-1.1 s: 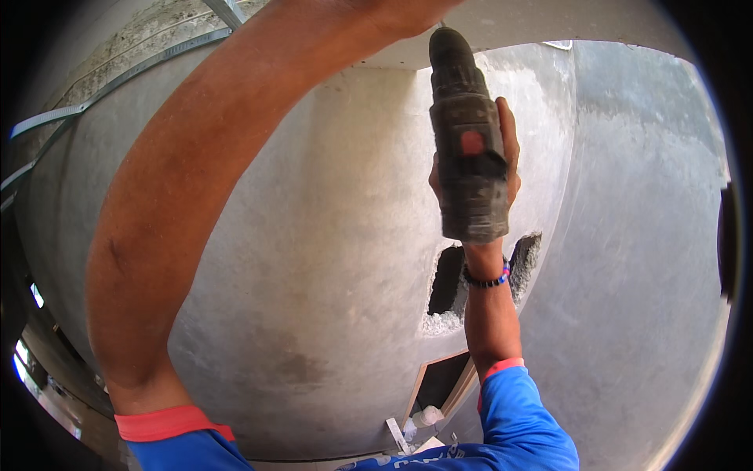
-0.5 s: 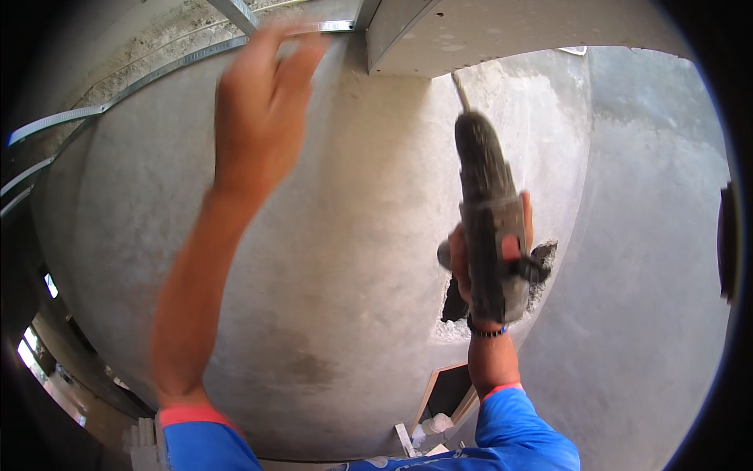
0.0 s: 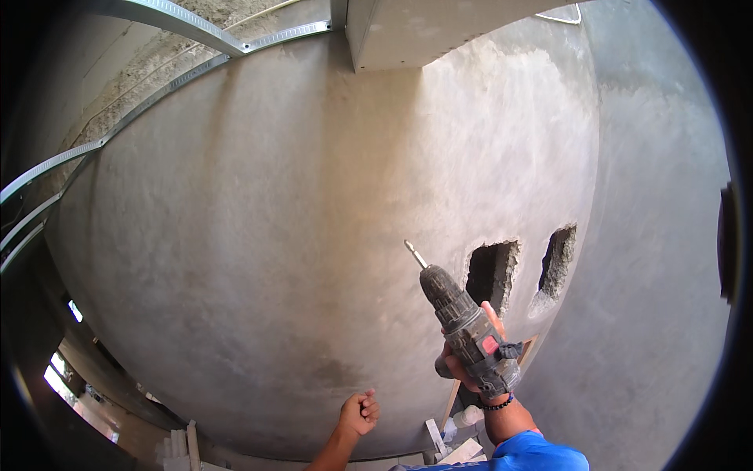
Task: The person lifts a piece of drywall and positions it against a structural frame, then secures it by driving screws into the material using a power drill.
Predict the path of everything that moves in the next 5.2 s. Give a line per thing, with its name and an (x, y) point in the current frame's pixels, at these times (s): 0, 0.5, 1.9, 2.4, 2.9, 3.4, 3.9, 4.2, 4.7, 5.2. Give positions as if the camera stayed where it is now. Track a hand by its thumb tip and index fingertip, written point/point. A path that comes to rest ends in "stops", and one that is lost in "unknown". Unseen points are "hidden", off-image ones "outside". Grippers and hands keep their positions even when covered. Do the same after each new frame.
dusty black cordless drill: (469, 334) (453, 366) (450, 366) (460, 357) (480, 351) (559, 197) (553, 165) (549, 166) (545, 164) (541, 164)
black drywall screw: hidden (374, 390) (372, 324) (383, 307) (414, 273) (487, 36) (473, 7) (469, 3) (464, 2) (463, 1)
left hand: (366, 397)/(371, 393) (367, 382)/(368, 378) (355, 313)/(370, 311) (369, 302)/(381, 300) (413, 273)/(423, 275) (487, 46)/(503, 49) (473, 18)/(489, 20) (470, 14)/(485, 16) (464, 13)/(480, 14) (461, 13)/(477, 15)
right hand: (446, 355)/(451, 332) (441, 393)/(451, 343) (441, 387)/(442, 349) (449, 384)/(455, 334) (469, 363)/(473, 334) (518, 218)/(538, 185) (504, 195)/(535, 145) (497, 195)/(536, 140) (493, 194)/(529, 142) (499, 186)/(531, 141)

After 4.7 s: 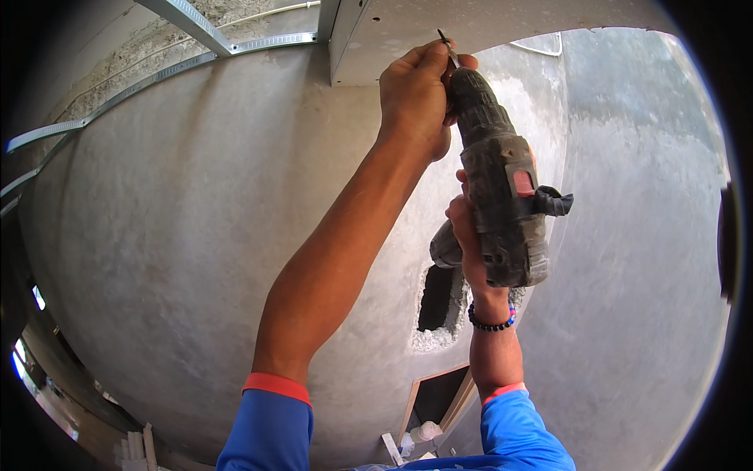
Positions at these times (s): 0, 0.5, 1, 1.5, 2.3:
dusty black cordless drill: (498, 184) (494, 183) (488, 180) (481, 159) (461, 155)
left hand: (441, 47)/(454, 48) (437, 47)/(452, 49) (388, 8)/outside outside outside
right hand: (448, 208)/(485, 164) (454, 201)/(487, 162) (446, 200)/(498, 152) (435, 184)/(503, 131) (434, 168)/(499, 120)

